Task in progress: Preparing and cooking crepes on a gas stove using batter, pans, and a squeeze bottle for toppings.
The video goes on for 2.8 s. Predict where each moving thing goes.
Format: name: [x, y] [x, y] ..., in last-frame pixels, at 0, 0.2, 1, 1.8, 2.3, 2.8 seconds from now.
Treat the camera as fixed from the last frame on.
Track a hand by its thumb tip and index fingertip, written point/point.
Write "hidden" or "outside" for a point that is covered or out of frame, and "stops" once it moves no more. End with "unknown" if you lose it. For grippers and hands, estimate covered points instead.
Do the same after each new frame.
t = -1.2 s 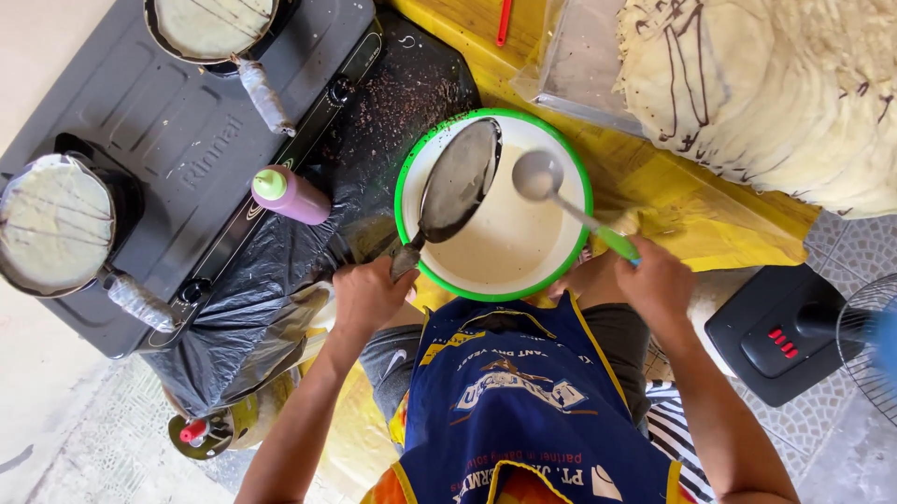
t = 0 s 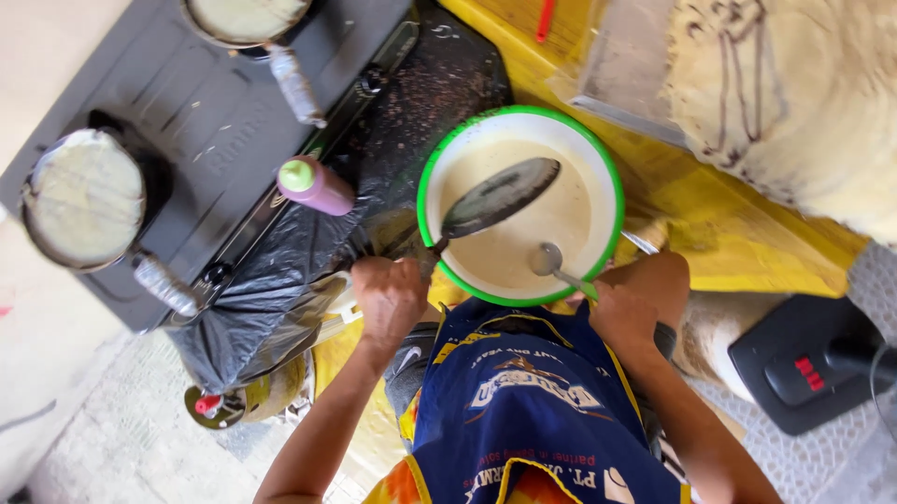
crepe pan with wrapped handle: [499, 199] [495, 202] [421, 42] outside stops
crepe pan with wrapped handle: [248, 13] [248, 13] outside [778, 44] [797, 47] [311, 116]
left hand: [426, 266]/[406, 265] [435, 268]/[418, 272] [418, 183]/[424, 199] [295, 91]/[354, 104] [414, 205]/[459, 220] [463, 284]/[455, 260]
right hand: [599, 297]/[598, 297] [596, 303]/[591, 282] [258, 7]/[260, 32] [720, 225]/[734, 228] [803, 206]/[861, 162] [459, 257]/[445, 275]

